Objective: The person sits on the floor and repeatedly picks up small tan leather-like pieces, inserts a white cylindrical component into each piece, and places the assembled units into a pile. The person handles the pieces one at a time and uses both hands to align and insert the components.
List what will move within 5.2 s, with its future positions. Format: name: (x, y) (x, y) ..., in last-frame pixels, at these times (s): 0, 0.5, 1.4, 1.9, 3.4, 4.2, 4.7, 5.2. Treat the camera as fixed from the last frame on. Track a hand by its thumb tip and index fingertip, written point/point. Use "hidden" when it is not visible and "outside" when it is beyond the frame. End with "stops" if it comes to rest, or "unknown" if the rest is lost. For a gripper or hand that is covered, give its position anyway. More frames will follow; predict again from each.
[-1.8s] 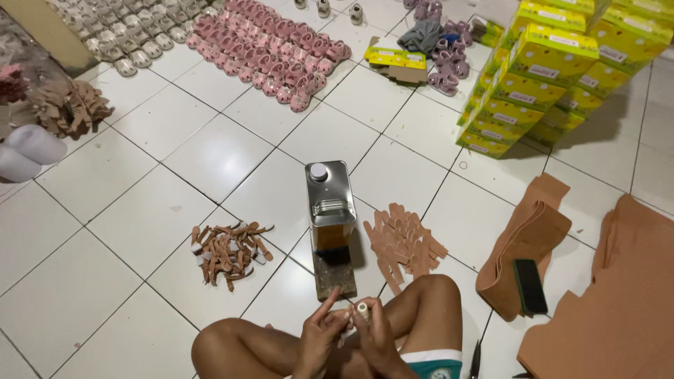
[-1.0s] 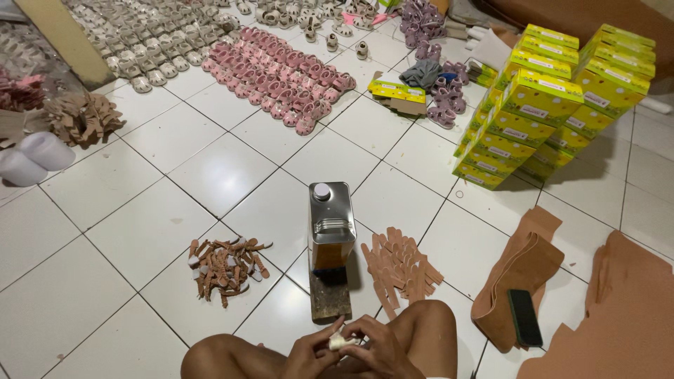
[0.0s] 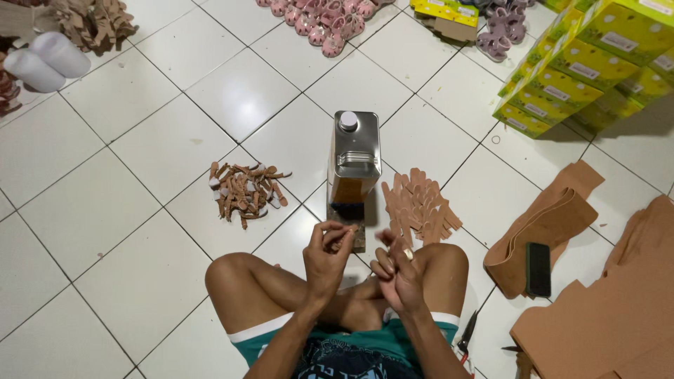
small cream thread spool: (408, 254) (363, 320) (397, 312) stops
tan leather strip with rounded end: hidden hidden (398, 246) (391, 231) (354, 274) (355, 270) stops
left hand: (350, 234)/(341, 227) (298, 240)/(289, 232) (297, 267)/(295, 263) (302, 267)/(301, 263) (352, 265)/(347, 267) stops
right hand: (393, 248)/(381, 241) (340, 316)/(340, 319) (393, 267)/(399, 258) (393, 233)/(393, 228) (359, 265)/(360, 268) (359, 259)/(357, 264) (358, 264)/(358, 262) (358, 257)/(358, 258)

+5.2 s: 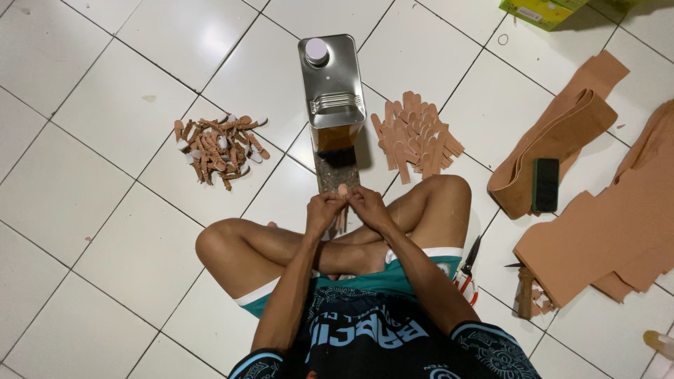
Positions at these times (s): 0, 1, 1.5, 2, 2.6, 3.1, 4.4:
left hand: (344, 200)/(340, 201) (348, 200)/(350, 204) (348, 198)/(350, 202) (348, 198)/(349, 199) (351, 200)/(353, 201) (344, 198)/(346, 199) (351, 197)/(355, 201)

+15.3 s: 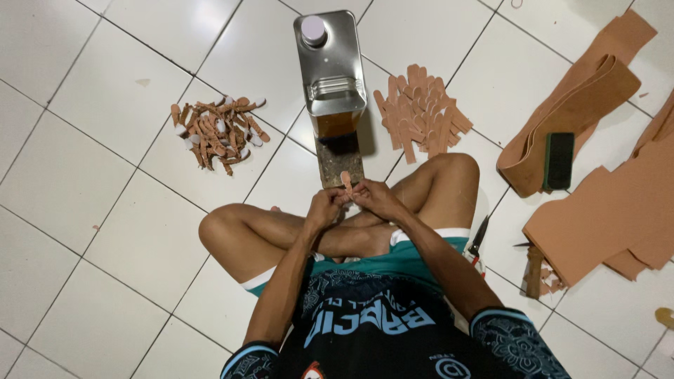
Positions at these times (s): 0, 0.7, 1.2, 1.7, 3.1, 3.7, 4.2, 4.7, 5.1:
right hand: (353, 198)/(355, 194) (353, 194)/(354, 194) (352, 195)/(351, 197) (354, 170)/(346, 175) (354, 186)/(354, 189) (353, 187)/(352, 188) (355, 188)/(354, 187) (350, 187)/(347, 195) (353, 190)/(351, 191)

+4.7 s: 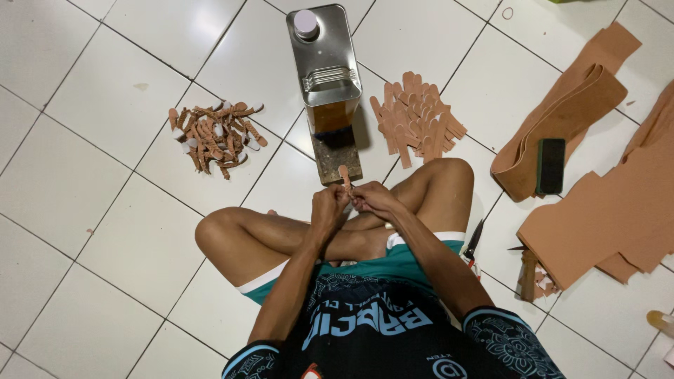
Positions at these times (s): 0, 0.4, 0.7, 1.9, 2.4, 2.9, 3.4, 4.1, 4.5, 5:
tan leather strip with rounded end: (347, 181) (346, 181) (345, 183) (347, 183) (347, 182) (347, 183) (355, 195) (351, 210) (378, 224) (368, 214)
left hand: (348, 195)/(344, 193) (349, 196)/(350, 196) (348, 197)/(344, 187) (348, 193)/(354, 198) (346, 195)/(350, 199) (343, 167)/(338, 181) (354, 199)/(353, 189) (358, 209)/(358, 207) (388, 237)/(391, 233) (377, 218)/(379, 211)
right hand: (351, 190)/(347, 197) (353, 193)/(351, 194) (350, 194)/(349, 194) (353, 197)/(357, 193) (354, 198)/(352, 197) (351, 193)/(352, 192) (360, 198)/(362, 198) (389, 234)/(389, 219) (401, 208)/(387, 204) (384, 227)/(381, 221)

